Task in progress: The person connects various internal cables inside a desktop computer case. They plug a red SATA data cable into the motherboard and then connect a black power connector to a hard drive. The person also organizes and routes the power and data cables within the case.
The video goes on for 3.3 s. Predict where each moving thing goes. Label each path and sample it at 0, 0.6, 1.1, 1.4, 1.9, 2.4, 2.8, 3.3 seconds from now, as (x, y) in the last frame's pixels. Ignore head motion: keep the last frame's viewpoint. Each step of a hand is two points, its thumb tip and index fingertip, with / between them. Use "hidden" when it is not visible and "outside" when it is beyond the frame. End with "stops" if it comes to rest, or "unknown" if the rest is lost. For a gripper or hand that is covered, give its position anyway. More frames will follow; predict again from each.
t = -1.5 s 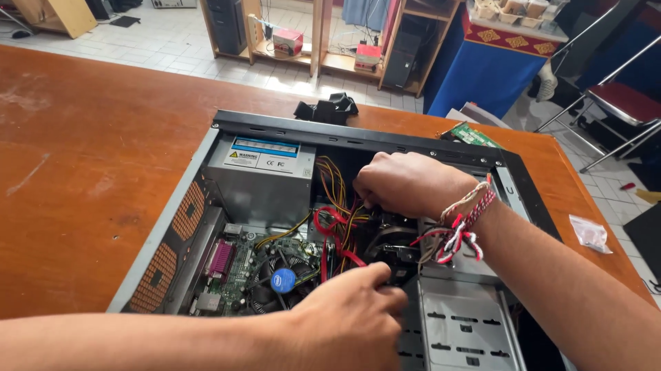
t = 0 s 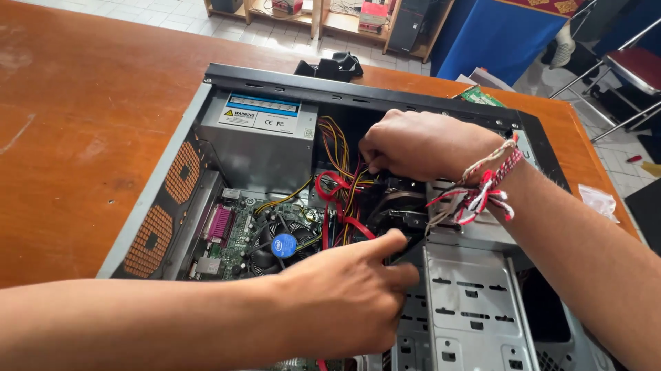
red SATA data cable: (356, 227) (371, 245) (369, 252) (363, 254) (364, 256) (361, 265) (328, 185) (328, 185)
blue SATA data cable: hidden (393, 301) (393, 300) (392, 299) (393, 301) (393, 296) (380, 305) (349, 325)
left hand: (365, 330)/(360, 330) (325, 355)/(327, 341) (336, 368)/(326, 353) (335, 354)/outside outside outside (375, 312)/(361, 325) (226, 134)/(226, 135)
right hand: (382, 165)/(376, 170) (380, 167)/(374, 170) (381, 165)/(374, 172) (381, 166)/(374, 171) (380, 167)/(375, 171) (379, 167)/(373, 171) (371, 166)/(373, 168) (351, 157)/(346, 146)

